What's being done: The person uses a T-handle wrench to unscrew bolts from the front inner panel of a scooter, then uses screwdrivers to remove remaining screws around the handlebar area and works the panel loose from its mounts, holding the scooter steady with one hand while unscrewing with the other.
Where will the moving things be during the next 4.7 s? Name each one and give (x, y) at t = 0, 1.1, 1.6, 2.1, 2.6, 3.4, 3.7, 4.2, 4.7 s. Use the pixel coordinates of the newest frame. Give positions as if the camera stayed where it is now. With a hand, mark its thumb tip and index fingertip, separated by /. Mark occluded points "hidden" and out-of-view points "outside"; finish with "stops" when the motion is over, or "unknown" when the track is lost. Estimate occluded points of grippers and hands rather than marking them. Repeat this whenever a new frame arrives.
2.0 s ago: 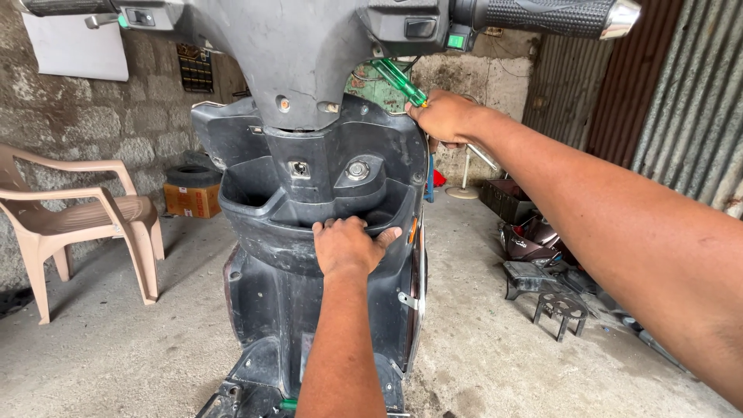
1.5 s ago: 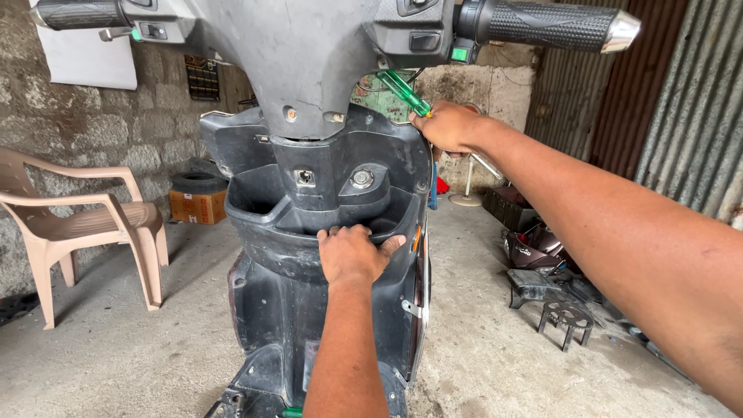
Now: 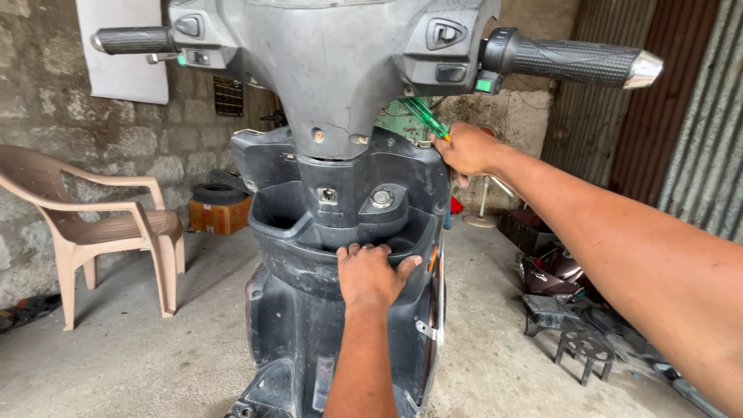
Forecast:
green-handled screwdriver with short yellow shaft: (433, 124) (441, 124) (439, 124) (440, 125) (443, 127) (534, 227) (551, 249) (535, 251) (505, 260)
dark grey scooter inner panel: (342, 265) (345, 263) (344, 263) (346, 264) (351, 263) (363, 272) (389, 273) (398, 283) (421, 269)
left hand: (421, 260)/(386, 258) (426, 259)/(389, 256) (425, 259)/(389, 255) (425, 261)/(390, 256) (429, 261)/(392, 254) (427, 255)/(395, 251) (434, 252)/(402, 250) (445, 244)/(397, 239) (454, 264)/(410, 234)
right hand: (429, 139)/(449, 163) (434, 138)/(453, 163) (434, 138)/(453, 163) (435, 139)/(454, 160) (436, 139)/(456, 164) (521, 237)/(516, 251) (545, 265)/(538, 262) (530, 266)/(524, 263) (504, 280)/(498, 269)

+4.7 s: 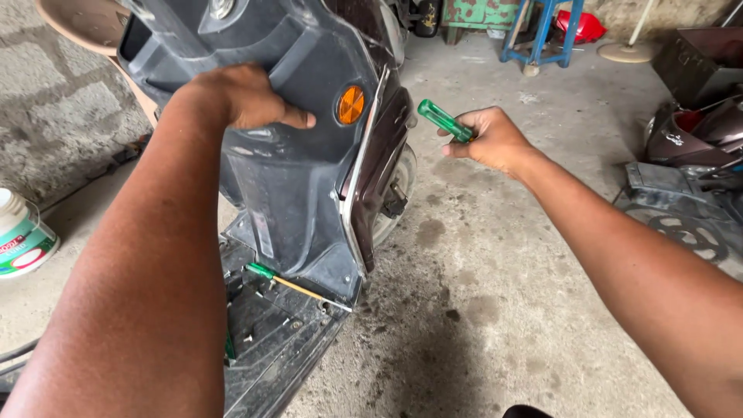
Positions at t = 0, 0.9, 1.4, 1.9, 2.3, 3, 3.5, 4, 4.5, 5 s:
green-handled screwdriver with short yellow shaft: (453, 125) (466, 128) (459, 124) (463, 132) (397, 125) (287, 170) (195, 90) outside outside outside
dark grey scooter inner panel: (273, 134) (254, 143) (251, 139) (264, 131) (202, 134) (162, 149) (180, 157) (177, 141) (130, 146) (130, 146)
left hand: (313, 128)/(274, 83) (317, 136)/(286, 83) (315, 131)/(284, 92) (324, 120)/(290, 98) (305, 120)/(282, 89) (277, 177)/(256, 96) (259, 166)/(267, 130) (254, 151)/(243, 127) (83, 3)/(105, 9) outside
right hand: (443, 154)/(441, 138) (431, 110)/(445, 143) (420, 107)/(433, 139) (421, 118)/(432, 140) (371, 146)/(385, 145) (261, 200)/(284, 177) (169, 121)/(195, 107) outside (230, 1)/outside (230, 27)/(276, 6)

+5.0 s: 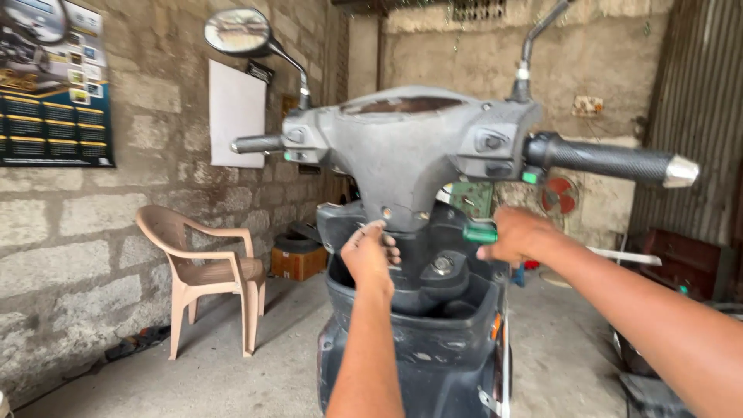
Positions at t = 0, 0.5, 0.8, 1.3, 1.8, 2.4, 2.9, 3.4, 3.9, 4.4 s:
green-handled screwdriver with short yellow shaft: (490, 236) (383, 160) (346, 152) (344, 156) (334, 171) (318, 162) (310, 166) (327, 173) (325, 249) (402, 403)
left hand: (379, 225)/(386, 224) (358, 190)/(374, 182) (369, 188)/(368, 177) (371, 190)/(371, 182) (367, 202)/(367, 195) (375, 195)/(366, 193) (371, 188)/(351, 175) (373, 201)/(370, 202) (376, 239)/(367, 230) (340, 370)/(326, 366)
right hand: (474, 248)/(501, 239) (375, 171)/(372, 148) (345, 162)/(328, 131) (340, 169)/(323, 141) (307, 182)/(315, 174) (296, 163)/(308, 180) (276, 167)/(303, 188) (305, 192)/(305, 196) (301, 255)/(325, 260) (399, 399)/(406, 416)

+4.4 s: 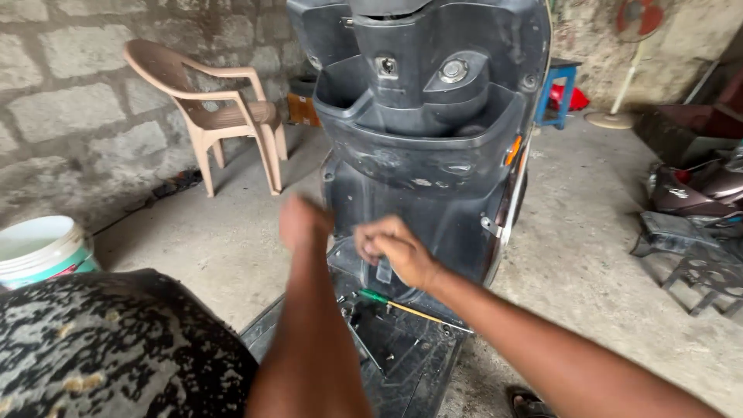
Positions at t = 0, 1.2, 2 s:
green-handled screwdriver with short yellow shaft: (374, 246) (366, 322) hidden
metal T-handle wrench: (363, 346) (309, 306) outside
left hand: (330, 215)/(317, 211) (302, 321)/(297, 327) (300, 94)/(247, 86)
right hand: (370, 242)/(377, 258) (367, 356)/(369, 358) (298, 28)/(295, 48)

